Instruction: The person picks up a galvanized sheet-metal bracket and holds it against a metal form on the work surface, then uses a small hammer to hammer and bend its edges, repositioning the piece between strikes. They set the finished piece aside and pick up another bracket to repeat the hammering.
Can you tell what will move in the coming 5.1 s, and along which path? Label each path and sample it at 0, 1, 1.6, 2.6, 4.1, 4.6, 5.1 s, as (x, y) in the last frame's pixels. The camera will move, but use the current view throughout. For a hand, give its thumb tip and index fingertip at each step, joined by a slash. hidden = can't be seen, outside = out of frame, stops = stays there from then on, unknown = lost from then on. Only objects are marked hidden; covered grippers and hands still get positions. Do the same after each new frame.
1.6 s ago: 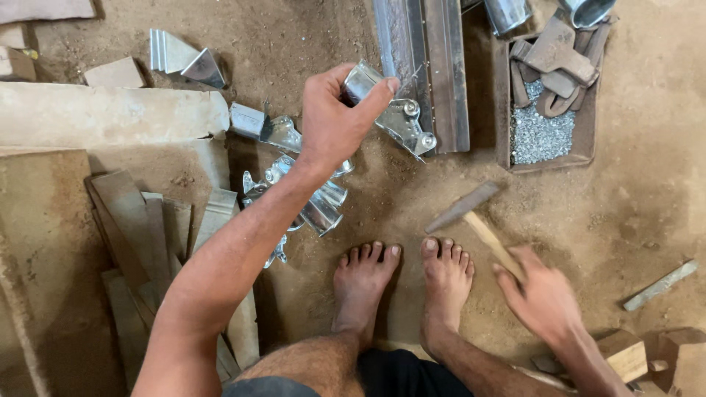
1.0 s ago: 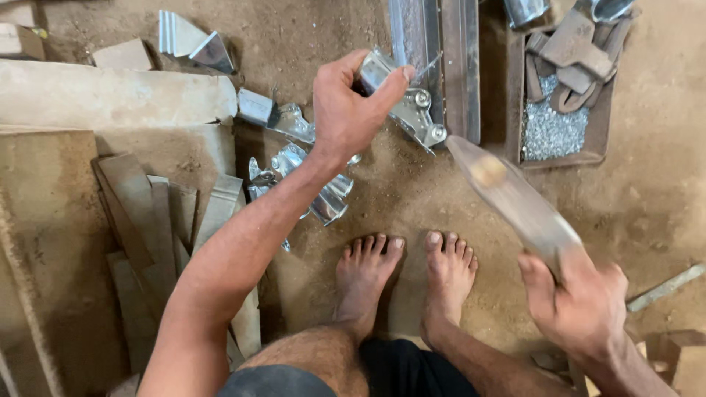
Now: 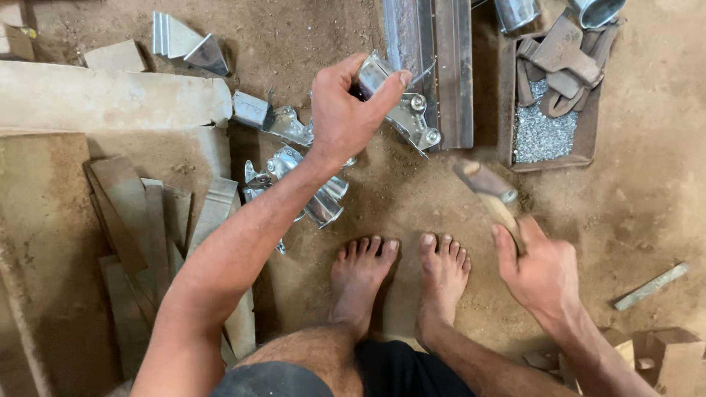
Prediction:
small wooden-handled hammer: (496, 205) (497, 235) (497, 235) (486, 173) (489, 242) stops
galvanized sheet-metal bracket: (399, 101) (401, 126) (395, 124) (413, 122) hidden outside hidden
galvanized sheet-metal bracket: (349, 161) (349, 161) (349, 161) (349, 161) (349, 161) (319, 111) (392, 45)
left hand: (402, 76)/(380, 95) (409, 106)/(396, 119) (402, 99)/(385, 115) (426, 93)/(393, 109) unknown
right hand: (497, 227)/(513, 234) (475, 175)/(475, 168) (444, 138)/(448, 118) (506, 229)/(520, 227) (539, 230)/(537, 221) (504, 229)/(502, 219) (440, 141)/(443, 129)

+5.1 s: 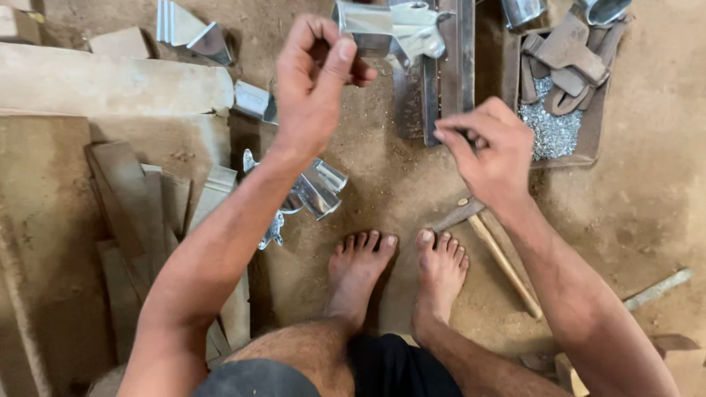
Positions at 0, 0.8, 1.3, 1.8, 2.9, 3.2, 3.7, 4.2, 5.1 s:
small wooden-handled hammer: (489, 243) (490, 236) (509, 184) (519, 196) (484, 237) (484, 237) (481, 225) (532, 225) (584, 207)
galvanized sheet-metal bracket: (392, 31) (426, 98) (426, 109) (425, 109) (429, 104) (419, 98) (420, 104) (424, 110) (425, 110)
left hand: (350, 27)/(346, 34) (402, 102)/(408, 91) (399, 121)/(395, 118) (399, 121)/(399, 112) (403, 118)/(406, 104) (392, 108)/(395, 99) (391, 116)/(395, 109) (397, 123)/(398, 114) (399, 121)/(396, 115)
right hand: (440, 135)/(444, 123) (500, 283)/(514, 276) (513, 233)/(523, 236) (519, 246)/(534, 249) (527, 214)/(530, 212) (488, 152)/(493, 141) (474, 231)/(493, 216) (534, 272)/(548, 264) (549, 246)/(543, 252)

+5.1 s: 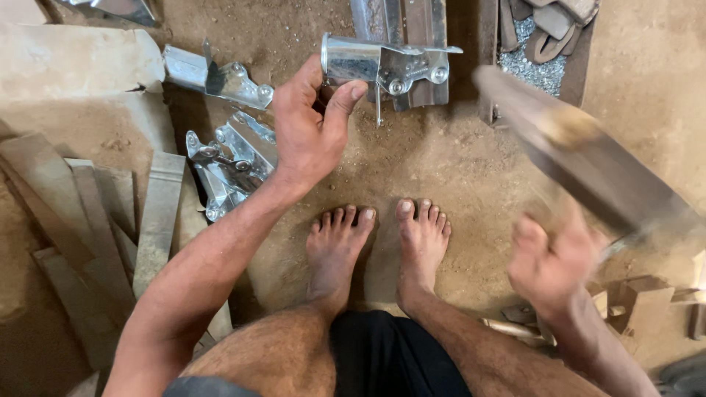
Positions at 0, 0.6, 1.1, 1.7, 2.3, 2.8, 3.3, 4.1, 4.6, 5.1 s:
small wooden-handled hammer: (568, 165) (651, 296) (473, 197) (450, 199) (450, 199) (454, 198) (490, 148) (590, 201) (472, 175) (459, 196)
galvanized sheet-metal bracket: (386, 66) (387, 64) (403, 25) (370, 31) (353, 35) (362, 49) (361, 43) (361, 44) (359, 44) (357, 81)
left hand: (359, 81)/(355, 73) (362, 79)/(359, 68) (376, 15)/(371, 15) outside outside/(317, 15) (358, 15)/(343, 32) (363, 10)/(352, 15) (361, 11)/(351, 16) (363, 12)/(347, 30) (359, 56)/(345, 64)
right hand: (531, 209)/(524, 215) (553, 257)/(547, 252) (501, 201)/(497, 194) (467, 151)/(462, 141) (432, 106)/(439, 94) (468, 236)/(477, 224) (496, 198)/(508, 195) (503, 227)/(510, 215) (502, 192)/(505, 192) (453, 139)/(452, 124)

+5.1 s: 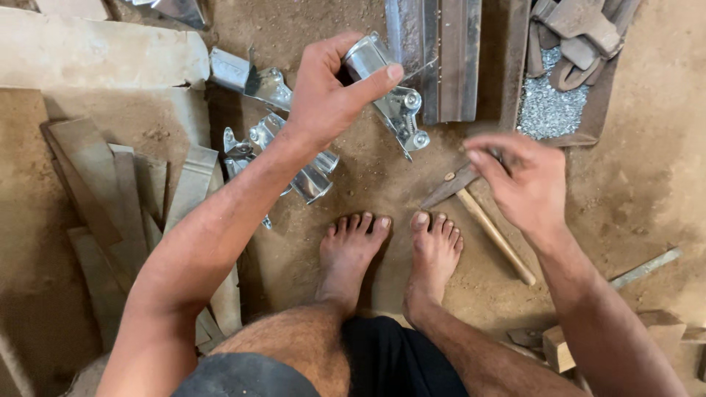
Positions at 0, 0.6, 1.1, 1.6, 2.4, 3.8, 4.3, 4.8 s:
small wooden-handled hammer: (477, 212) (468, 202) (526, 203) (553, 215) (596, 236) (471, 220) (471, 220) (476, 216)
galvanized sheet-metal bracket: (390, 95) (405, 92) (413, 91) (412, 93) (412, 85) hidden (323, 4) (323, 4)
galvanized sheet-metal bracket: (253, 78) (253, 78) (253, 78) (253, 78) (253, 78) (287, 58) (419, 34) (423, 77)
left hand: (395, 72)/(380, 79) (418, 71)/(399, 81) (430, 67)/(398, 76) (428, 64)/(396, 71) (438, 47)/(410, 60) (281, 77)/outside (396, 77)/outside (412, 108)/(419, 41)
right hand: (475, 157)/(475, 143) (473, 203)/(487, 184) (527, 254)/(541, 243) (527, 230)/(523, 225) (518, 233)/(534, 210) (493, 196)/(491, 187) (447, 117)/(461, 98) (485, 255)/(495, 238)

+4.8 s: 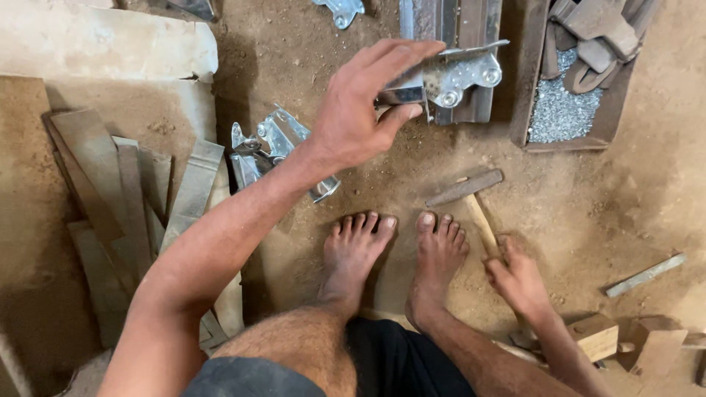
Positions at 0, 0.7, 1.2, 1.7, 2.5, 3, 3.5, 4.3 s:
small wooden-handled hammer: (480, 217) (544, 206) (525, 156) (552, 190) (556, 191) (562, 224) (494, 208) (511, 228)
galvanized sheet-metal bracket: (441, 77) (443, 47) (450, 80) (450, 84) (452, 80) (455, 78) (464, 77) (445, 77)
left hand: (425, 108)/(436, 40) (419, 74)/(404, 17) (419, 109)/(451, 44) (413, 111)/(451, 53) (405, 98)/(451, 51) (413, 105)/(454, 46) (399, 111)/(447, 48) (395, 104)/(431, 45)
right hand: (488, 256)/(499, 239) (534, 255)/(548, 241) (530, 227)/(529, 233) (535, 236)/(533, 236) (533, 232)/(536, 220) (517, 245)/(528, 236) (492, 227)/(514, 236) (502, 157)/(505, 153)

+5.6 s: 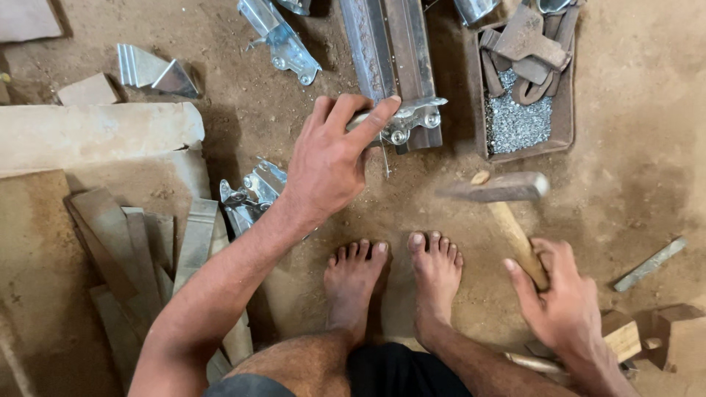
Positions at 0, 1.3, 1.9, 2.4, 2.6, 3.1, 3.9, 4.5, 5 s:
small wooden-handled hammer: (504, 218) (570, 223) (457, 237) (457, 237) (457, 237) (453, 228) (499, 205) (535, 234) (475, 218)
galvanized sheet-metal bracket: (399, 119) (399, 120) (370, 57) (346, 71) (345, 81) (364, 102) (364, 98) stops
left hand: (368, 151)/(395, 98) (365, 151)/(395, 97) (353, 32)/(327, 17) (322, 29)/(323, 30) (327, 46)/(323, 40) (354, 69)/(348, 54) (362, 69)/(346, 48) (364, 60)/(346, 39) (361, 64)/(351, 46)
right hand: (515, 262)/(537, 242) (480, 228)/(488, 220) (514, 219)/(511, 218) (406, 140)/(409, 129) (402, 141)/(409, 123) (468, 253)/(480, 241) (496, 230)/(501, 223) (487, 252)/(501, 232) (500, 229)/(507, 230)

